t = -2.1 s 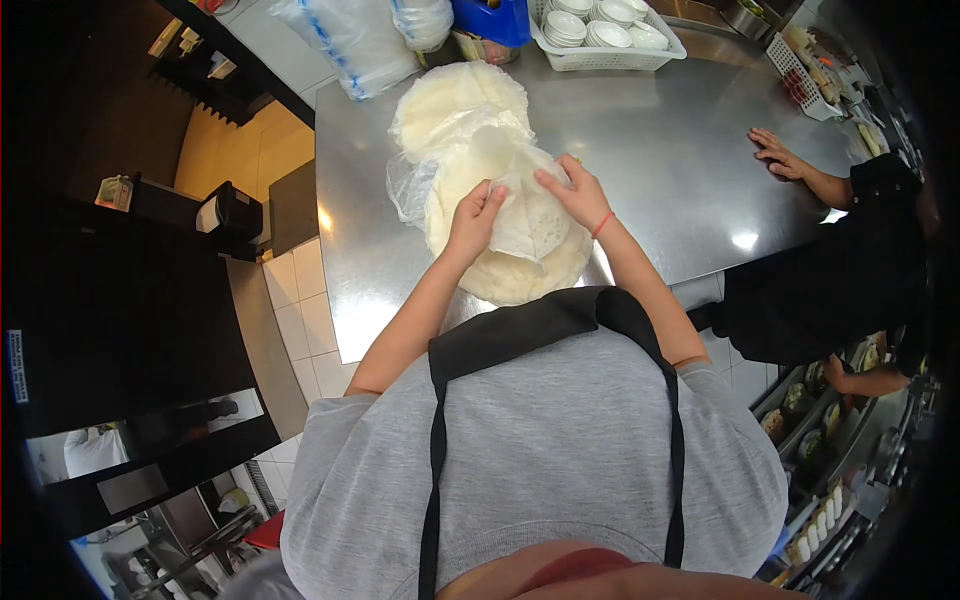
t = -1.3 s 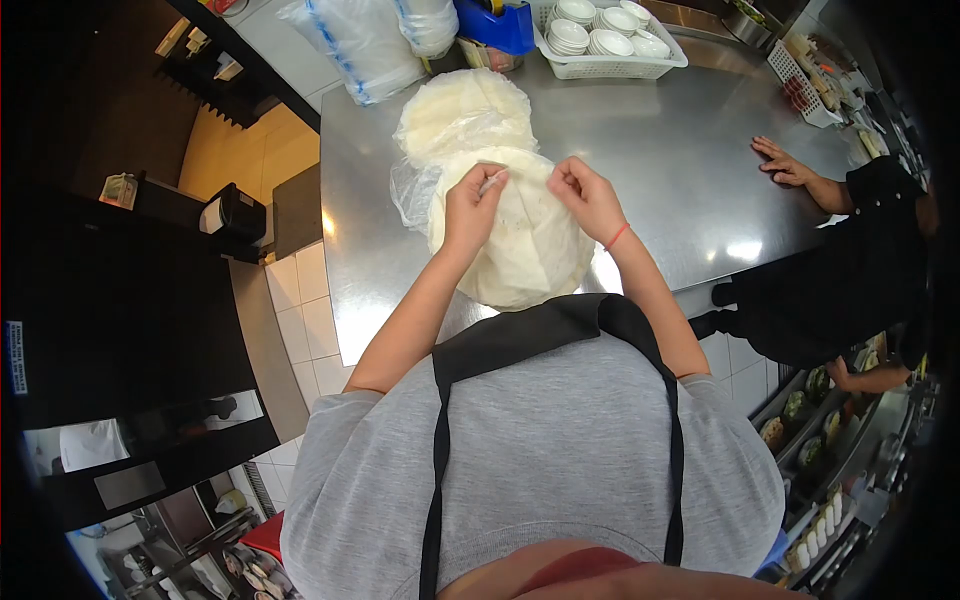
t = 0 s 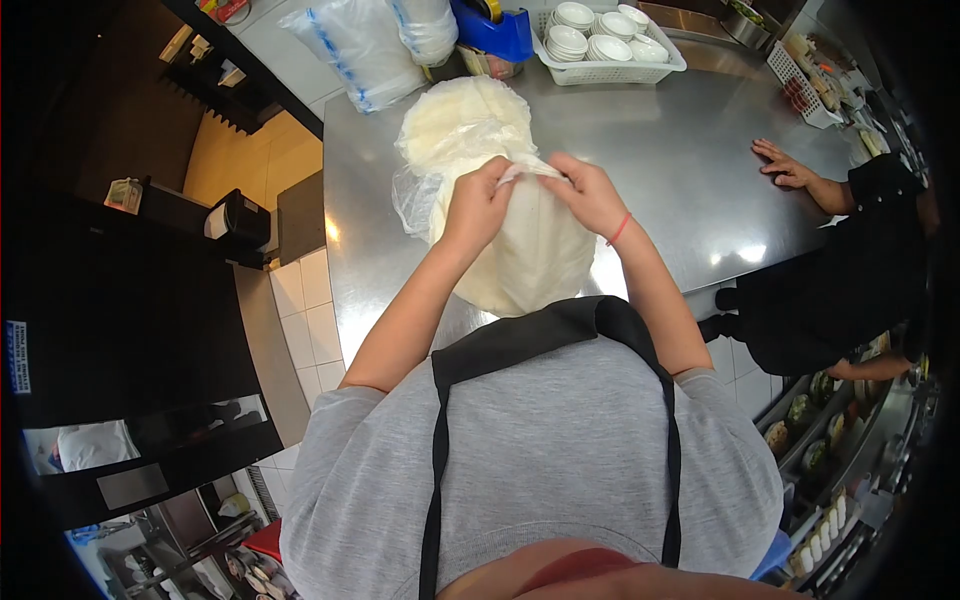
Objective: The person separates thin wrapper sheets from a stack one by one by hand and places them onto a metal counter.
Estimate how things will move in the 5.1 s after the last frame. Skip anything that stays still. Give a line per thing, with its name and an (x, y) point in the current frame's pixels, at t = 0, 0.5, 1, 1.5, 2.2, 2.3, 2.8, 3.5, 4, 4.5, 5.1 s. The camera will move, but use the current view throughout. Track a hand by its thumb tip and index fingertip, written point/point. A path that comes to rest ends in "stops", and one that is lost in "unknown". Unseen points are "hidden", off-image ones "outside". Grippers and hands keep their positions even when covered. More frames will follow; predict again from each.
thin round wrapper sheet: (540, 232) (541, 232) (544, 216) (549, 228) (526, 191) (518, 213) (549, 229) (560, 235) (574, 213) (568, 238) (572, 235)
thin round wrapper sheet: (514, 237) (514, 235) (516, 216) (520, 232) (510, 191) (502, 211) (537, 232) (532, 235) (512, 220) (538, 250) (548, 240)
left hand: (515, 176)/(514, 178) (518, 171)/(510, 169) (499, 164)/(502, 168) (529, 178)/(514, 179) (439, 168)/(493, 160) (439, 170)/(499, 165) (553, 239)/(557, 225) (523, 200)/(524, 204) (487, 179)/(481, 186) (559, 207)/(545, 191) (558, 207)/(541, 204)
right hand: (542, 183)/(549, 184) (551, 184)/(554, 179) (559, 165)/(552, 160) (554, 180)/(547, 174) (576, 181)/(559, 161) (562, 231)/(548, 216) (556, 200)/(564, 179) (571, 198)/(570, 193) (597, 165)/(598, 173) (592, 193)/(591, 195) (597, 191)/(596, 192)

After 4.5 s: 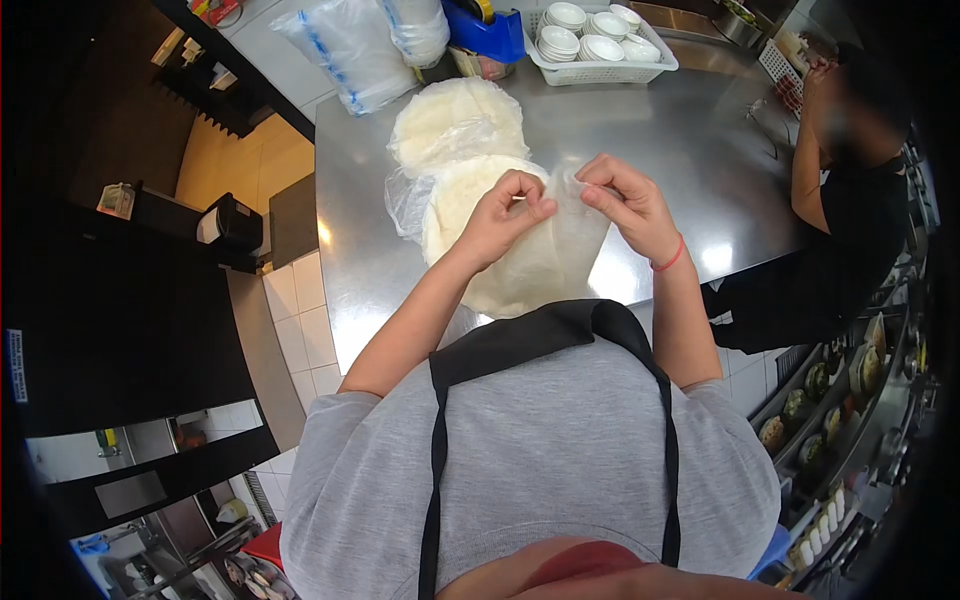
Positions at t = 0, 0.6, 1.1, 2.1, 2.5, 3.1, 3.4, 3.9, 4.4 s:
thin round wrapper sheet: (562, 240) (567, 237) (574, 228) (612, 184) (634, 228) (647, 175) (483, 201) (503, 236) (448, 244)
thin round wrapper sheet: (533, 252) (543, 243) (536, 232) (480, 187) (480, 213) (497, 243) (499, 285) (500, 239) (444, 246)
left hand: (553, 209)/(538, 193) (552, 209)/(534, 206) (534, 189)/(514, 188) (419, 177)/(427, 181) (482, 178)/(477, 171) (460, 228)/(444, 202) (443, 242)/(447, 230) (449, 229)/(459, 236) (407, 223)/(409, 217)
right hand: (586, 195)/(584, 197) (591, 193)/(590, 193) (588, 179)/(582, 181) (650, 160)/(642, 161) (668, 185)/(655, 185) (678, 142)/(652, 136) (571, 155)/(536, 155) (536, 204)/(533, 202) (474, 112)/(473, 110)

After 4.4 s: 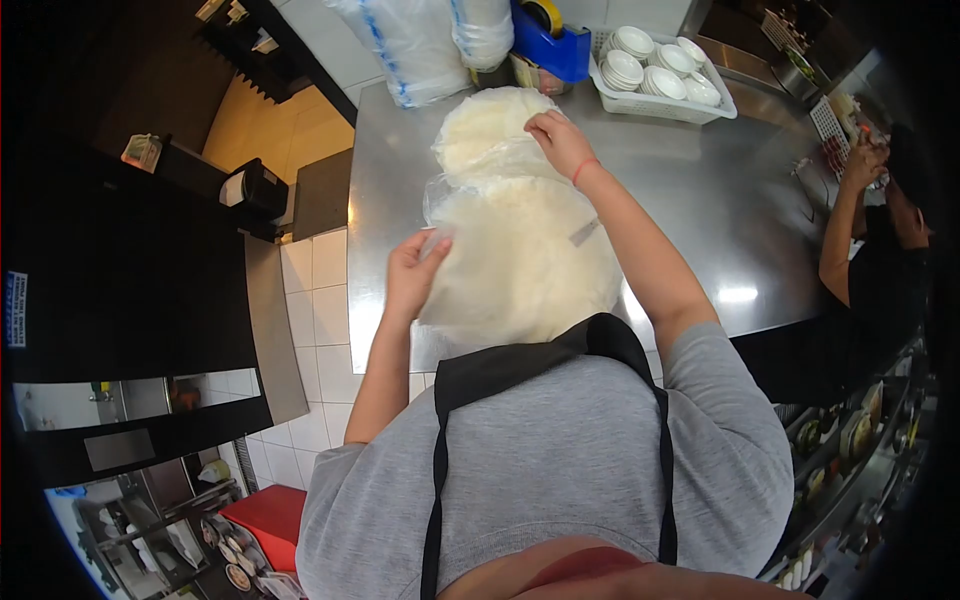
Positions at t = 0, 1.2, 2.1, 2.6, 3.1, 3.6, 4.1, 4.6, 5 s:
thin round wrapper sheet: (487, 270) (532, 79) (512, 121) (510, 133) stops
thin round wrapper sheet: (483, 273) (528, 87) (509, 127) (510, 132) hidden hidden hidden hidden hidden
bunch of stuck wrapper sheets: (558, 258) (558, 258) (558, 258) (558, 258) (531, 267) (530, 260) (533, 268) (529, 261) (548, 255)
left hand: (448, 242)/(451, 235) (496, 34)/(505, 32) (526, 152)/(523, 138) (464, 250)/(453, 242) (503, 250)/(497, 250) (515, 248)/(507, 247) (525, 253)/(519, 254) (511, 228)/(509, 233) (534, 215)/(537, 228)
right hand: (532, 132)/(530, 129) (560, 127)/(562, 130) (577, 140)/(583, 128) (610, 240)/(620, 241) (505, 294)/(520, 279) (543, 249)/(541, 253) (526, 248)/(536, 246) (532, 261)/(548, 263) (553, 219)/(560, 219)

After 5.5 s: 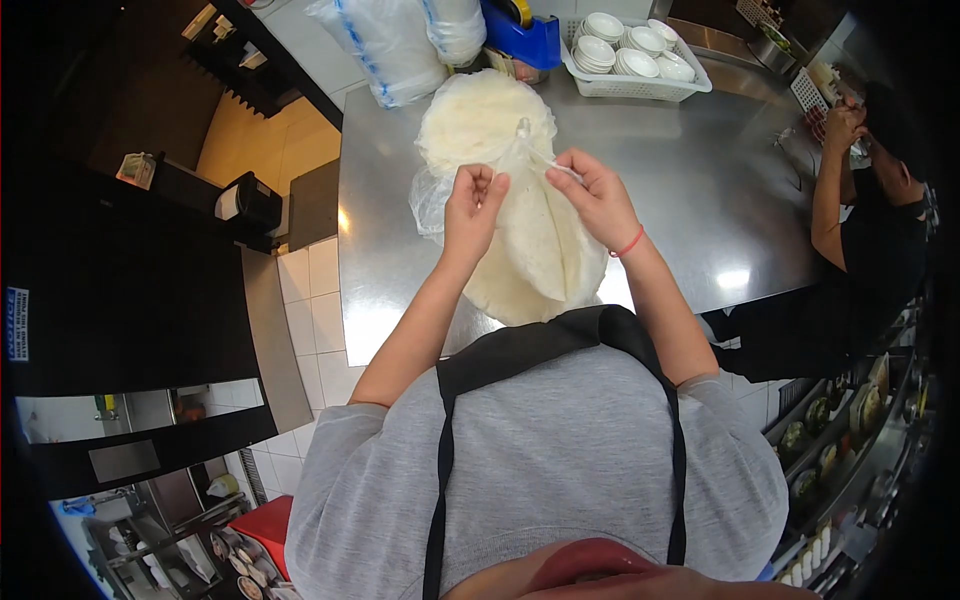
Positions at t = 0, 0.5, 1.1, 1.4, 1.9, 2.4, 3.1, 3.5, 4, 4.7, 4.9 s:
bunch of stuck wrapper sheets: (540, 222) (542, 237) (556, 170) (504, 187) (537, 213) (530, 235) (530, 236) (527, 229) (523, 208) (513, 198) (507, 206)
left hand: (500, 175)/(494, 179) (542, 182)/(531, 168) (513, 196)/(525, 196) (486, 175)/(495, 170) (519, 199)/(512, 175) (523, 171)/(506, 159) (535, 181)/(504, 134) (516, 166)/(507, 165) (480, 154)/(482, 155) (495, 170)/(500, 155) (460, 150)/(464, 135)
right hand: (553, 169)/(554, 174) (542, 195)/(550, 167) (587, 175)/(582, 150) (565, 270)/(558, 270) (578, 172)/(565, 171) (566, 194)/(552, 187) (555, 184)/(546, 176) (565, 185)/(560, 176) (571, 162)/(555, 161) (571, 173)/(552, 176) (553, 181)/(539, 187)

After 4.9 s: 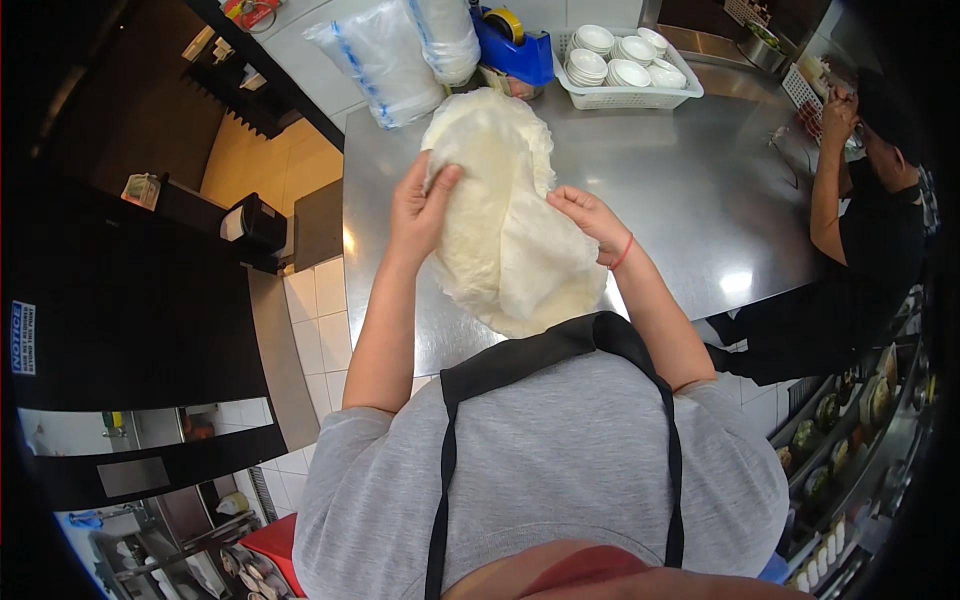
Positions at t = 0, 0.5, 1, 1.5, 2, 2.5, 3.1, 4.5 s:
bunch of stuck wrapper sheets: (507, 222) (485, 195) (480, 198) (509, 246) (502, 256) (508, 256) (508, 233) (495, 207)
small yellow-handled knife: hidden hidden hidden hidden hidden (480, 191) (469, 157) (413, 145)
left hand: (457, 171)/(460, 156) (422, 152)/(422, 150) (370, 146)/(373, 140) (427, 201)/(423, 187) (431, 253)/(439, 222) (475, 216)/(476, 217) (485, 179)/(483, 178) (435, 163)/(448, 162)
right hand: (550, 196)/(537, 202) (550, 183)/(535, 186) (583, 194)/(572, 195) (589, 230)/(595, 227) (519, 216)/(534, 208) (531, 223)/(542, 217) (553, 206)/(554, 206) (561, 190)/(549, 187)

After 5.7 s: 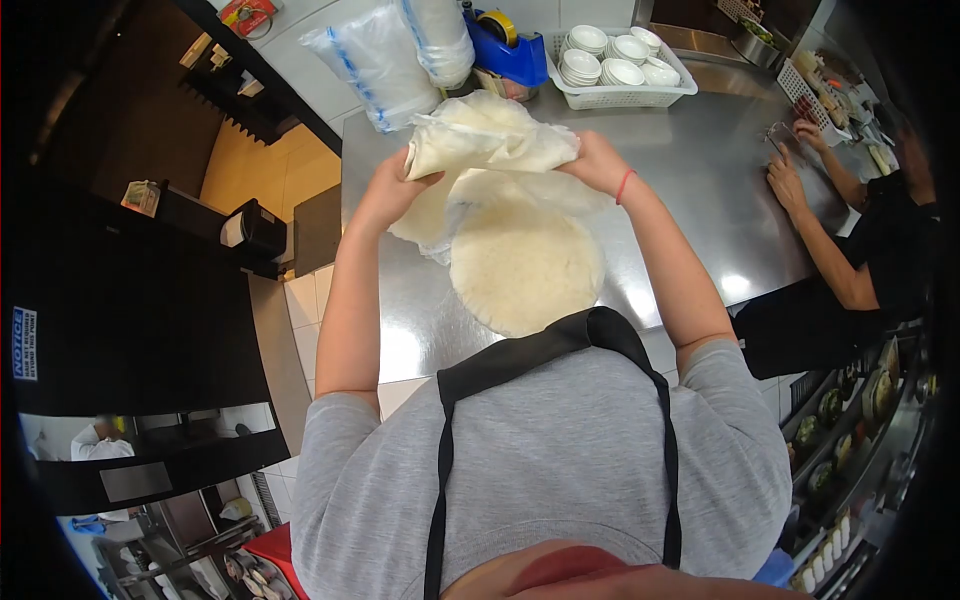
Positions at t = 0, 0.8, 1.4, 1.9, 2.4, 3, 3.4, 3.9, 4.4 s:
bunch of stuck wrapper sheets: (487, 162) (504, 252) (535, 232) (551, 236) (522, 221) (532, 232) (541, 219) (545, 219) (561, 212)
left hand: (445, 180)/(439, 158) (478, 240)/(490, 241) (479, 286)/(471, 248) (542, 171)/(498, 143) (525, 175)/(511, 161) (503, 180)/(506, 166) (494, 170)/(487, 157) (502, 164)/(487, 161) (532, 174)/(505, 135)
right hand: (552, 165)/(548, 151) (551, 176)/(561, 164) (524, 163)/(521, 159) (543, 138)/(541, 127) (525, 183)/(539, 167) (526, 173)/(539, 175) (539, 166)/(556, 179) (550, 168)/(564, 186) (558, 163)/(551, 169)

